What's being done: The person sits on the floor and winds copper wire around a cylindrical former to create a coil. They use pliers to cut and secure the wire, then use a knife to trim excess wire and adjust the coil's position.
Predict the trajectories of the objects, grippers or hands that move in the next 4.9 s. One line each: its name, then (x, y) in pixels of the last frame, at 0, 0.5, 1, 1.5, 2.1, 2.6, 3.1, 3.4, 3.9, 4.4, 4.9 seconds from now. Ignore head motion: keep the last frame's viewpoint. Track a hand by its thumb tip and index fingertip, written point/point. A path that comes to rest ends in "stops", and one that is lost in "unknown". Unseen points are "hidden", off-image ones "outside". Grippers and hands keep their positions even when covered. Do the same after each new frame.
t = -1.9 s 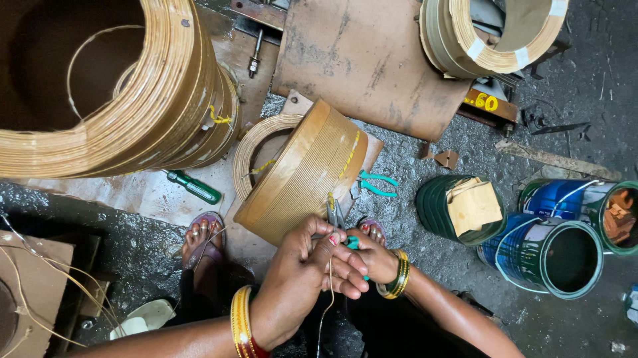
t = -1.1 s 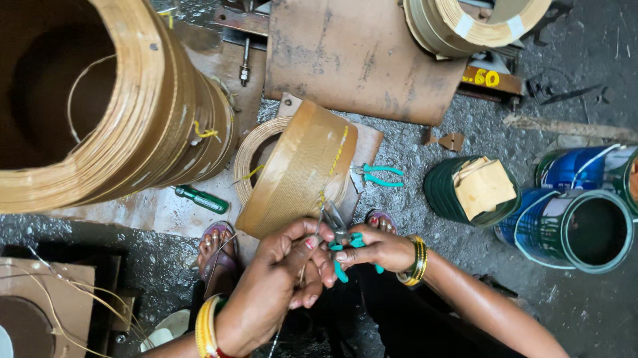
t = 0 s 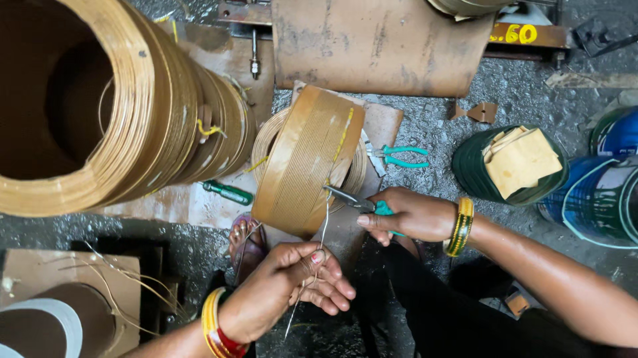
teal-handled needle-nose pliers: (367, 205) (368, 204) (373, 217) (365, 234) (364, 240) (361, 245) (361, 244) (359, 243) (361, 234) (360, 236) (408, 192)
paper-wrapped wire coil with yellow lead: (309, 162) (311, 155) (317, 147) (317, 147) (317, 152) (308, 150) (326, 149) stops
paper-wrapped wire coil with knotted yellow leads: (70, 99) (70, 99) (70, 99) (70, 99) (70, 99) (70, 99) (70, 99) (70, 99) (70, 99) (30, 89) (226, 191)
thin pale wire strand: (315, 266) (318, 272) (325, 264) (313, 224) (313, 224) hidden hidden hidden hidden hidden hidden
left hand: (322, 256)/(334, 277) (306, 338)/(302, 355) (304, 287)/(321, 303) (301, 331)/(292, 308) (307, 198)/(296, 156) (306, 207)/(307, 205) (306, 225)/(307, 218) (333, 245)/(336, 248) (329, 235)/(329, 249) (180, 127)/(99, 125) (64, 293)/(136, 184)
right hand: (359, 222)/(385, 238) (359, 218)/(377, 234) (366, 235)/(367, 241) (365, 247)/(371, 234) (378, 245)/(378, 236) (370, 249)/(372, 238) (370, 249)/(371, 235) (369, 247)/(369, 236) (370, 239)/(370, 230) (375, 242)/(372, 236) (407, 203)/(408, 195)

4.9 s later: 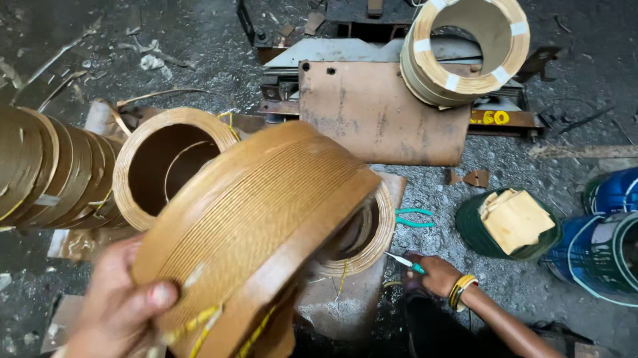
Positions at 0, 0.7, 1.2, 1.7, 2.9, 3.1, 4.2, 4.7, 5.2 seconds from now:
teal-handled needle-nose pliers: (410, 264) (455, 227) (452, 219) (473, 239) (427, 262) (456, 246) (410, 259) (383, 281) (438, 191)
paper-wrapped wire coil with knotted yellow leads: (254, 244) (305, 221) (322, 230) (376, 227) (320, 204) (317, 193) stops
brown insulating paper piece: hidden (239, 202) (389, 187) hidden (353, 268) (345, 267) (373, 280) (379, 270) (430, 196)
left hand: (166, 288)/(203, 232) (220, 204)/(256, 217) (295, 250)/(315, 214) (265, 221)/(351, 208) (327, 284)/(336, 263) (316, 272)/(326, 256) (311, 295)/(321, 294) (323, 296)/(337, 273) (337, 297)/(347, 285)
right hand: (409, 274)/(411, 267) (440, 232)/(442, 238) (426, 222)/(428, 220) (424, 276)/(435, 237) (392, 260)/(404, 259) (418, 242)/(432, 246) (394, 270)/(395, 261) (401, 289)/(378, 273) (441, 208)/(447, 202)

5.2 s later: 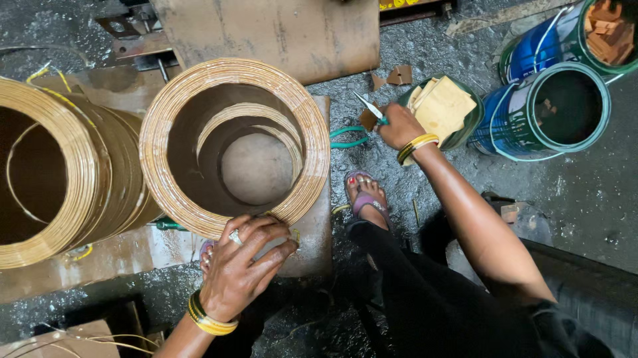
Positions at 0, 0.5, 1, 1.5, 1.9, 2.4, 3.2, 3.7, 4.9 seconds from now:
teal-handled needle-nose pliers: (376, 111) (372, 74) (372, 77) (411, 65) (379, 74) (419, 72) (524, 96) (347, 219) (339, 250)
brown insulating paper piece: (368, 119) (359, 92) (362, 84) (391, 69) (367, 93) (384, 84) (435, 129) stops
torn brown paper scrap: (400, 76) (400, 76) (394, 69) (390, 76) (371, 93) (390, 79) (444, 123) stops
left hand: (288, 260)/(295, 246) (289, 248)/(302, 237) (287, 249)/(298, 238) (285, 255)/(300, 242) (287, 245)/(293, 228) (259, 218)/(263, 215) (257, 221)/(263, 214) (253, 203)/(254, 193) (294, 257)/(273, 253)
right hand: (381, 129)/(386, 121) (357, 83)/(366, 89) (369, 90)/(376, 86) (397, 73)/(405, 68) (377, 96)/(388, 87) (399, 78)/(401, 72) (501, 88)/(501, 88) (364, 218)/(333, 186) (344, 266)/(338, 265)

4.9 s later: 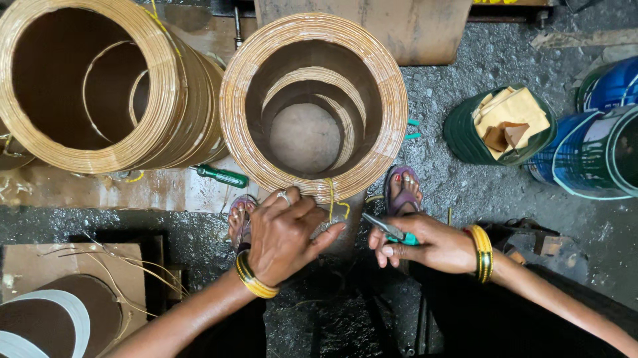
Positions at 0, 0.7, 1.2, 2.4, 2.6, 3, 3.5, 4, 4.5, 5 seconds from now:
teal-handled needle-nose pliers: (394, 233) (384, 245) (383, 244) (377, 237) (365, 223) (342, 206) stops
flat steel knife: hidden hidden hidden hidden hidden (370, 138) (374, 136) (595, 47) (380, 184) (329, 187)
left hand: (339, 230)/(319, 221) (327, 234)/(319, 226) (302, 195)/(300, 181) (320, 179)/(318, 174) (325, 187)/(324, 168) (342, 211)/(337, 166) (308, 206)/(314, 200) (325, 179)/(334, 180) (329, 184)/(335, 186) (325, 185)/(332, 188)
right hand: (383, 251)/(376, 249) (380, 262)/(376, 254) (380, 260)/(376, 247) (385, 256)/(376, 231) (382, 233)/(366, 215) (378, 159)/(372, 150) (372, 153)/(377, 149) (563, 100)/(541, 101) (409, 201)/(416, 203) (354, 199)/(355, 195)

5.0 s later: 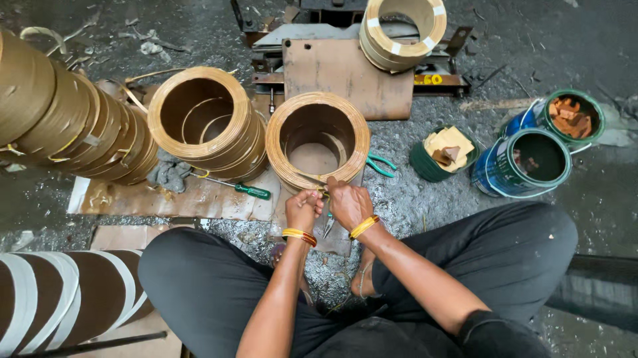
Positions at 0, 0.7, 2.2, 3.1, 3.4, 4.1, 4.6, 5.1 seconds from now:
flat steel knife: (317, 182) (317, 177) (327, 179) (332, 176) (324, 186) (347, 184) (334, 168) (289, 241)
left hand: (316, 194)/(321, 197) (314, 194)/(322, 201) (312, 192)/(308, 196) (304, 192)/(309, 200) (301, 193)/(305, 200) (309, 189)/(313, 198) (301, 199)/(305, 202) (218, 228)/(215, 220)
right hand: (333, 192)/(334, 190) (337, 195)/(336, 191) (333, 193)/(340, 194) (334, 201)/(334, 200) (333, 203)/(335, 199) (350, 208)/(351, 216) (337, 184)/(337, 191) (327, 234)/(328, 232)

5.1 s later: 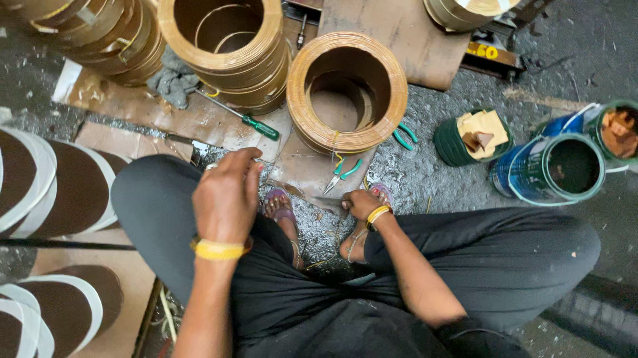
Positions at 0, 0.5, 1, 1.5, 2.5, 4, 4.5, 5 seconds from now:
flat steel knife: (329, 203) (373, 205) (422, 207) (477, 210) stops
teal-handled wire cutters: (403, 135) (403, 135) (403, 135) (403, 135) (415, 199) (352, 238) (350, 205) (368, 219)
length of copper wire: hidden hidden (201, 180) (231, 193) (338, 242) (296, 272) (309, 288) (330, 196)
left hand: (257, 168)/(255, 159) (143, 312)/(143, 311) (196, 206)/(188, 200) (209, 252)/(196, 228) (350, 219)/(349, 177) (340, 233)/(353, 204) (332, 190)/(342, 176) (346, 195)/(354, 188)
right hand: (346, 205)/(346, 203) (371, 207)/(372, 204) (372, 224)/(369, 218) (403, 199)/(396, 186) (414, 198)/(416, 195) (341, 250)/(343, 241) (356, 217)/(362, 208) (348, 237)/(346, 225)

